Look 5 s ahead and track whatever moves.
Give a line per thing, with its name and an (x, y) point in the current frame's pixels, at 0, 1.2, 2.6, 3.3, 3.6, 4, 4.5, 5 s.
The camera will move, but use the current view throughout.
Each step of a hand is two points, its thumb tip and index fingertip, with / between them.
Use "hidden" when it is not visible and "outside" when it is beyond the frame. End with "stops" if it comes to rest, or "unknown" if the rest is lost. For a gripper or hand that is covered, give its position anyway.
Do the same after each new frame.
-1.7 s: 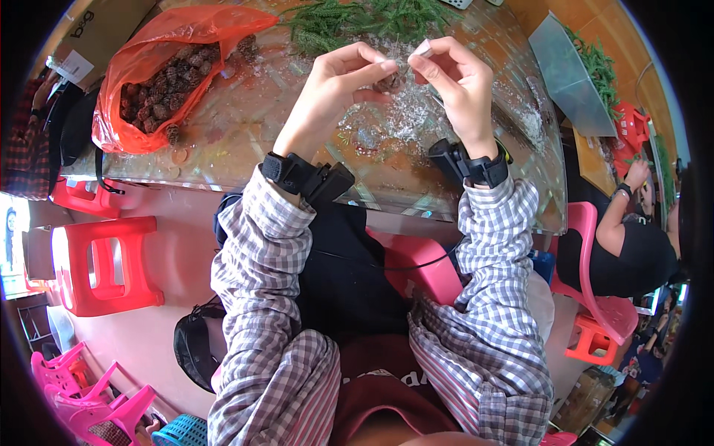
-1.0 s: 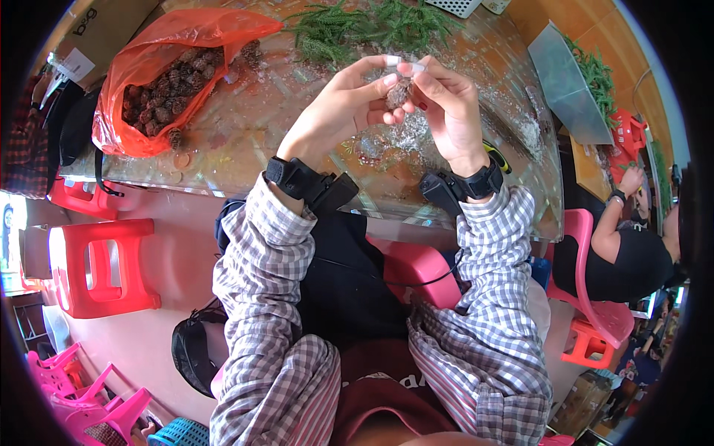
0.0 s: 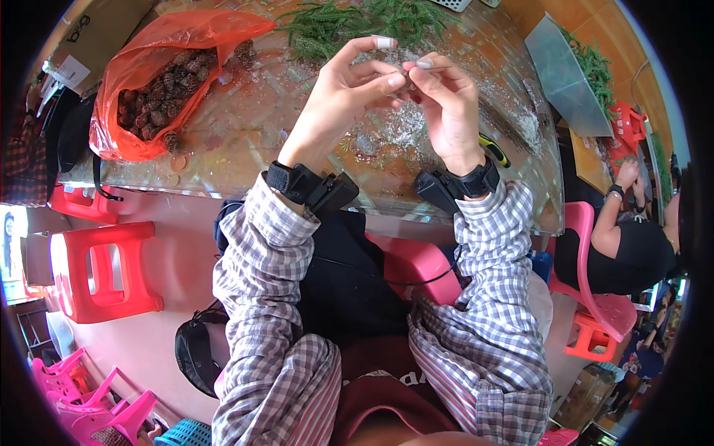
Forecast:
small brown pine cone with wire: (403, 89) (396, 85) (305, 69) (365, 62) (369, 60) (367, 61) (331, 35) (390, 75)
green artificial fir sprig: hidden hidden (414, 7) (388, 27) (401, 17) (407, 22) (400, 20) (397, 40)
left hand: (394, 73)/(394, 47) (392, 71)/(374, 35) (318, 76)/(307, 51) (369, 82)/(365, 53) (371, 80)/(365, 43) (372, 79)/(366, 51) (344, 51)/(336, 33) (388, 93)/(381, 65)
right hand: (418, 74)/(413, 69) (407, 68)/(398, 63) outside (408, 39)/(406, 15) (419, 41)/(421, 20) (419, 45)/(421, 25) (419, 46)/(423, 24) (402, 47)/(420, 15)

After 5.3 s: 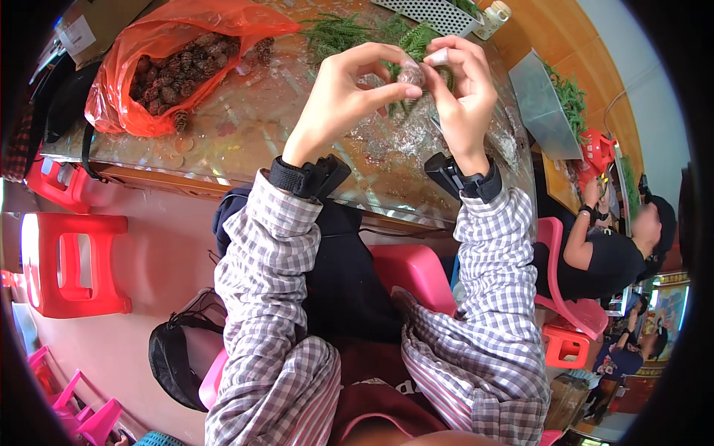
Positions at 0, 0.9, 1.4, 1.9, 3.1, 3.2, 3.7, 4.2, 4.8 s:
small brown pine cone with wire: (411, 77) (425, 65) (441, 65) (439, 71) (435, 24) (430, 27) (403, 47) (414, 43) (413, 51)
green artificial fir sprig: (419, 54) (402, 50) (401, 58) (404, 77) (365, 9) outside (355, 22) (383, 33) (386, 28)
left hand: (411, 94)/(406, 67) (391, 66)/(393, 35) (388, 63)/(388, 29) (398, 81)/(402, 53) (363, 11)/(354, 6) outside (338, 17)/(331, 15) (374, 28)/(360, 29) (374, 31)/(355, 28)
right hand: (430, 68)/(439, 51) (429, 63)/(432, 59) (457, 52)/(439, 55) (455, 60)/(437, 61) (436, 16)/(431, 19) (431, 13)/(430, 13) (405, 31)/(397, 21) (416, 35)/(400, 34) (413, 40)/(406, 40)

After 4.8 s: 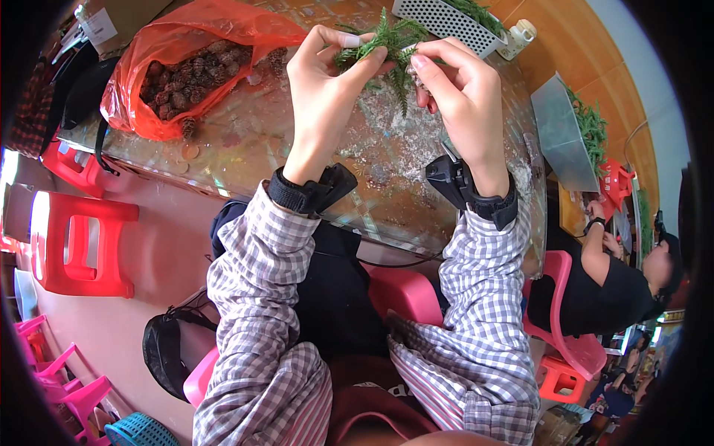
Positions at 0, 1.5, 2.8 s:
green artificial fir sprig: (389, 47) (405, 56) (394, 60)
left hand: (377, 50)/(357, 46) (398, 67)/(378, 63) (393, 58)/(375, 57)
right hand: (417, 62)/(411, 61) (424, 61)/(428, 55) (413, 66)/(412, 51)

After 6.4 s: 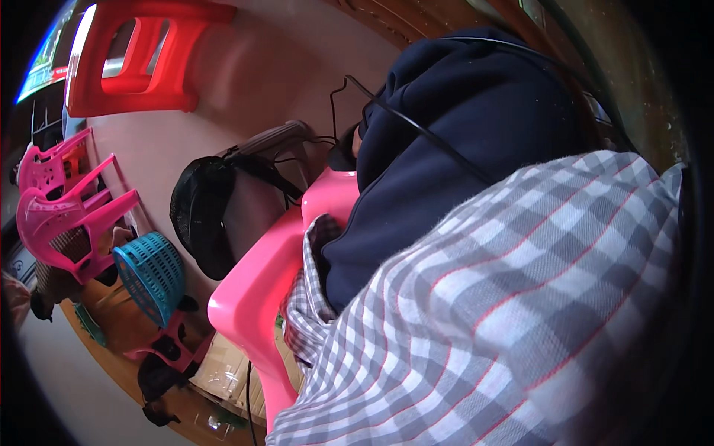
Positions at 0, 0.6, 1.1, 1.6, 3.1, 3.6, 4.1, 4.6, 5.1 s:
left hand: (598, 271)/(595, 265) (636, 243)/(633, 235) (670, 233)/(665, 219) (666, 237)/(665, 234) unknown

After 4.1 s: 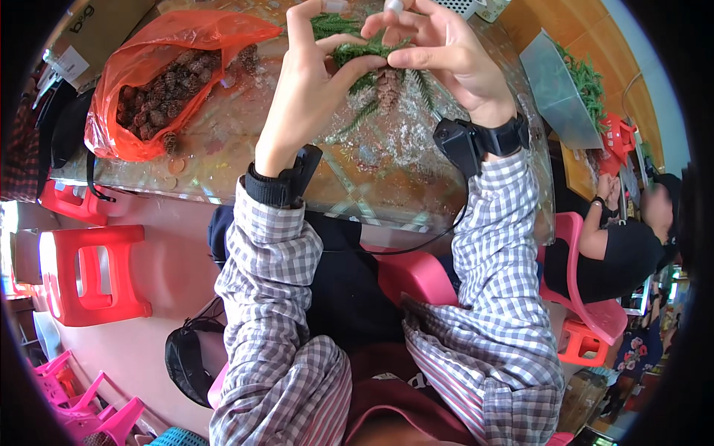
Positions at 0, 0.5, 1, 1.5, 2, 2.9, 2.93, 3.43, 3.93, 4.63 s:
small brown pine cone with wire: (388, 88) (386, 76) (382, 73) (365, 67) (372, 61) (363, 79) (363, 79) (368, 79) (352, 80) (368, 85)
green artificial fir sprig: (368, 59) (367, 56) (362, 53) (350, 45) (349, 42) (342, 68) (337, 76) (365, 57) (351, 65) (346, 71)
left hand: (384, 51)/outside (386, 92)/(351, 8) (386, 98)/(351, 14) (361, 51)/(343, 20) (339, 43)/(334, 31) (341, 57)/(334, 41) (339, 58)/(333, 42) (351, 57)/(339, 42) (340, 53)/(331, 38) (343, 60)/(337, 43)
right hand: (391, 51)/(390, 13) (392, 30)/outside (390, 47)/(373, 13) (377, 35)/(379, 6) (375, 39)/(383, 12) (353, 58)/(356, 32) (348, 69)/(353, 41) (389, 185)/(388, 163) (373, 197)/(369, 172) (361, 57)/(361, 30)

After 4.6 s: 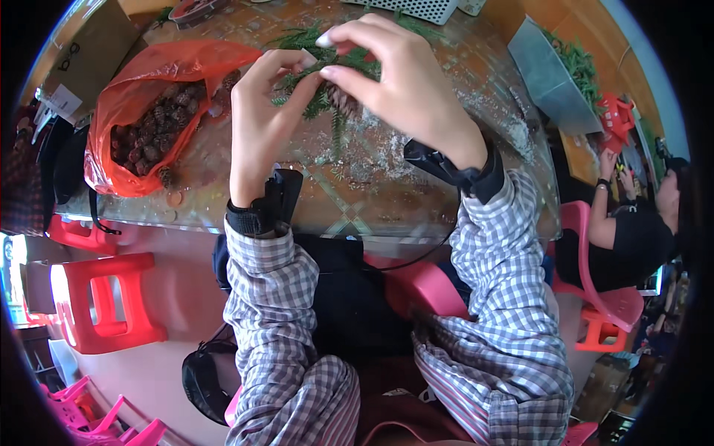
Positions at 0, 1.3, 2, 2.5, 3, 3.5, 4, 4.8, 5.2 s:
small brown pine cone with wire: (344, 100) (353, 88) (344, 88) (349, 77) (356, 70) (344, 94) (338, 98) (347, 99) (350, 80)
green artificial fir sprig: (320, 89) (327, 74) (329, 64) (329, 51) (325, 53) (340, 63) (332, 65) (335, 72) (330, 72)
left hand: (316, 78)/(308, 62) (370, 117)/(331, 48) (343, 92)/(300, 24) (325, 65)/(294, 27) (295, 80)/(263, 34) (327, 75)/(293, 30) (315, 75)/(283, 35) (329, 81)/(304, 36) (360, 99)/(309, 32)
right hand: (332, 74)/(328, 46) (352, 36)/(360, 1) (350, 45)/(363, 34) (356, 39)/(375, 35) (359, 34)/(378, 30) (348, 54)/(371, 50) (337, 50)/(360, 44) (339, 49)/(360, 48) (349, 31)/(367, 28)

